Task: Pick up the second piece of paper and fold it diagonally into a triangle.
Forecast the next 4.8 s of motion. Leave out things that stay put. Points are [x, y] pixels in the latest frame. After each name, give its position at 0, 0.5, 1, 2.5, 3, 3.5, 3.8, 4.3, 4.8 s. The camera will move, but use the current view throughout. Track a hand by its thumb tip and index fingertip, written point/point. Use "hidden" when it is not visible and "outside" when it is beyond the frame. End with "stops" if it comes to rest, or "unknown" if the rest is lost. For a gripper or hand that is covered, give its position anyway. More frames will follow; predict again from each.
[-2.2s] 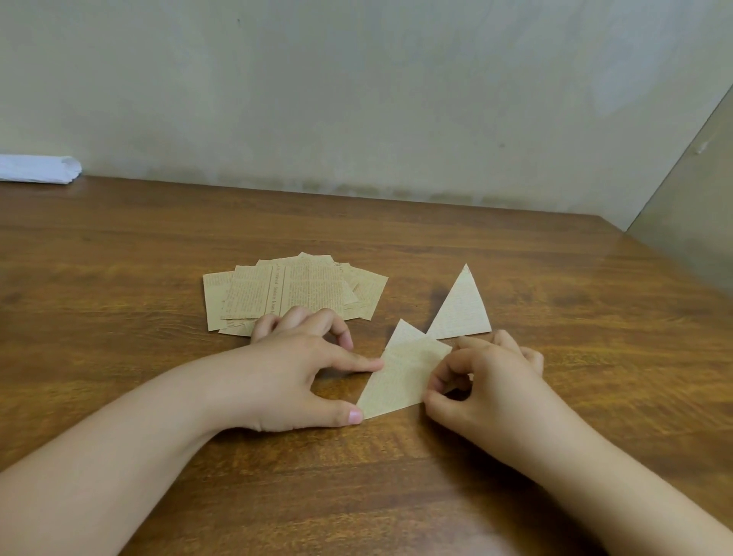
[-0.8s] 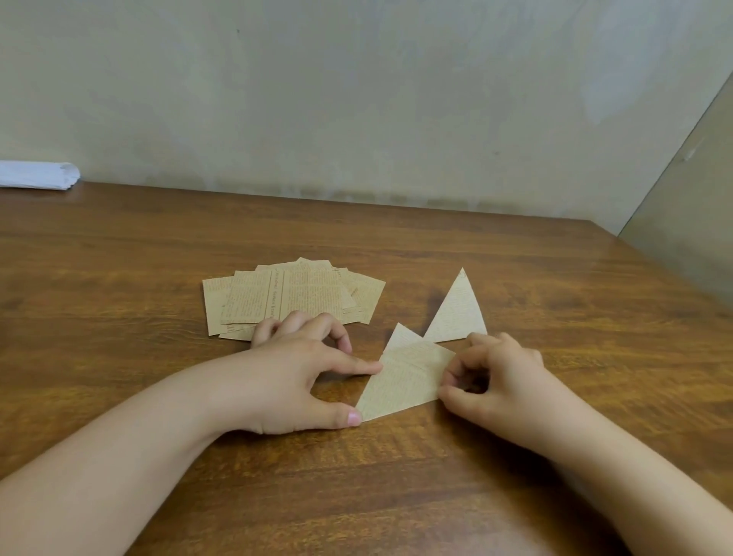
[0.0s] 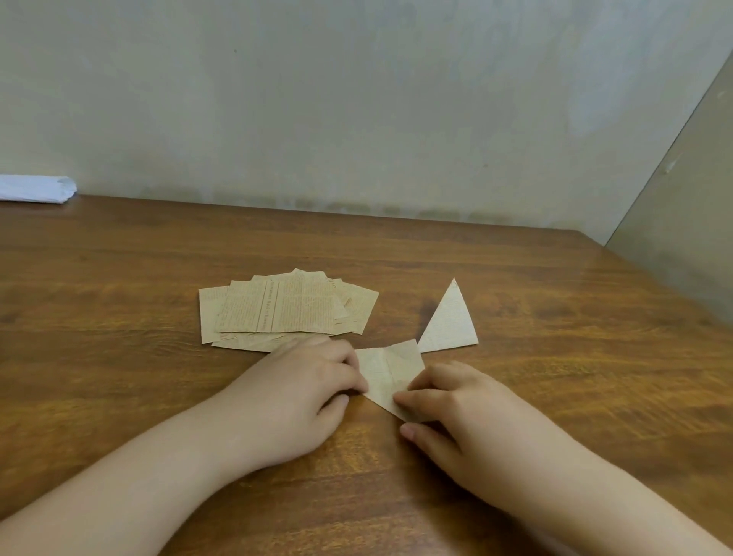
folded brown printed paper: [389, 374] [381, 380] [379, 381] [378, 382] [385, 380] [384, 381] [391, 392] [397, 401] [409, 376]
left hand: [360, 385]/[386, 383] [370, 382]/[373, 378] [371, 379]/[366, 382] [366, 444]/[385, 430] [376, 414]/[386, 410] [362, 472]/[382, 423] [358, 427]/[394, 433] [361, 393]/[368, 368] [345, 385]/[352, 353]
right hand: [387, 422]/[370, 387] [418, 440]/[410, 432] [410, 442]/[414, 429] [383, 409]/[400, 415] [394, 421]/[402, 417] [415, 422]/[410, 421] [425, 392]/[402, 391] [386, 397]/[400, 364] [410, 370]/[397, 357]

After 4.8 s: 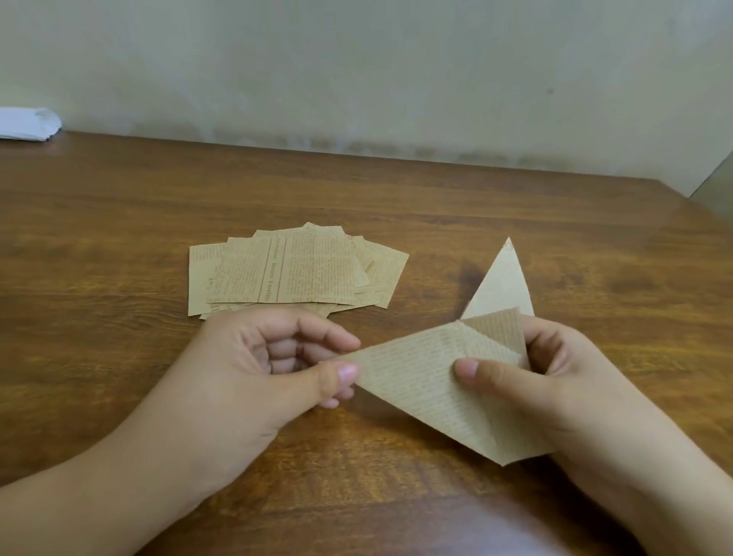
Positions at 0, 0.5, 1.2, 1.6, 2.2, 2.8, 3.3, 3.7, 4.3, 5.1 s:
folded brown printed paper: [456, 385] [446, 388] [444, 396] [454, 396] [446, 411] [425, 410] [412, 408] [394, 402] stops
left hand: [363, 393]/[373, 347] [381, 398]/[379, 331] [366, 390]/[369, 360] [390, 404]/[366, 371] [363, 407]/[381, 376] [355, 477]/[415, 410] [353, 468]/[410, 394] stops
right hand: [457, 375]/[436, 353] [464, 394]/[425, 366] [460, 399]/[421, 376] [424, 378]/[424, 375] [427, 394]/[416, 394] [386, 387]/[406, 375] [385, 385]/[421, 366] [388, 372]/[419, 375] [387, 371]/[431, 374] [395, 363]/[416, 370]

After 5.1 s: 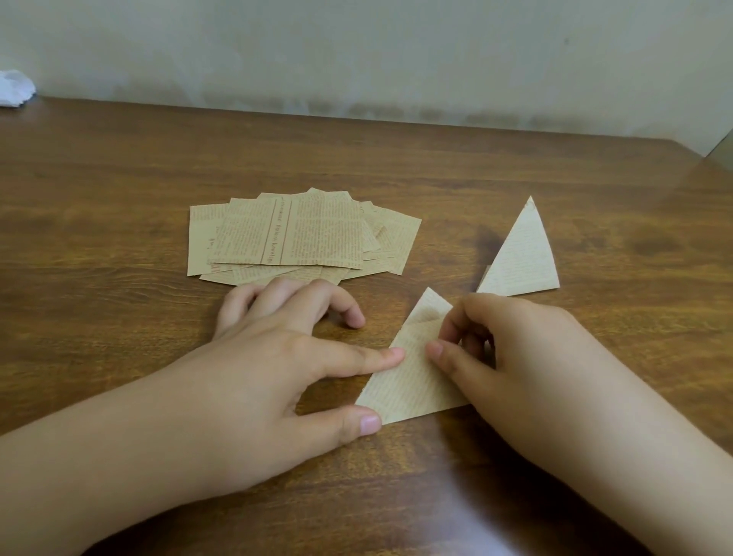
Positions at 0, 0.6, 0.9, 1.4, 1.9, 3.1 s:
folded brown printed paper: [420, 367] [419, 365] [416, 366] [421, 336] [436, 364] [420, 343]
left hand: [385, 434]/[438, 356] [386, 413]/[415, 354] [382, 440]/[436, 356] [380, 442]/[425, 403] [383, 442]/[434, 363] [378, 445]/[434, 376]
right hand: [418, 330]/[440, 337] [414, 325]/[444, 347] [412, 333]/[442, 347] [384, 411]/[394, 425] [458, 393]/[475, 406] [375, 407]/[391, 427]

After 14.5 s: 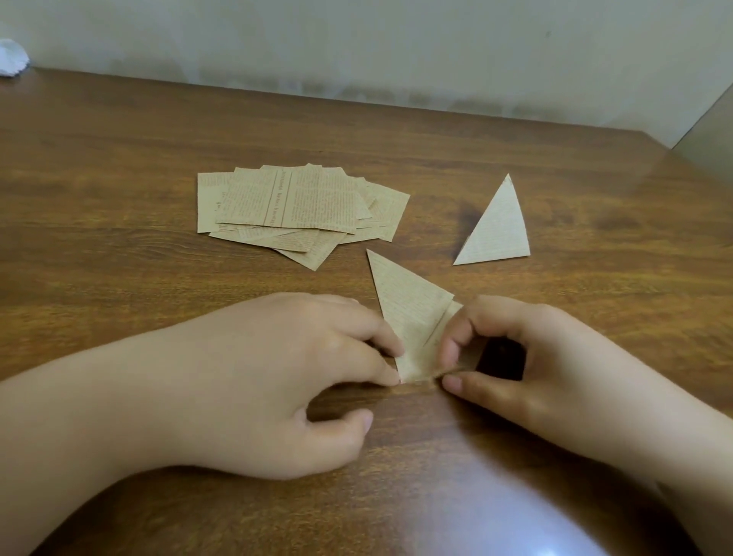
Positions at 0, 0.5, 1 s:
right hand: [432, 388]/[444, 378] [427, 370]/[445, 379] [426, 359]/[441, 366]

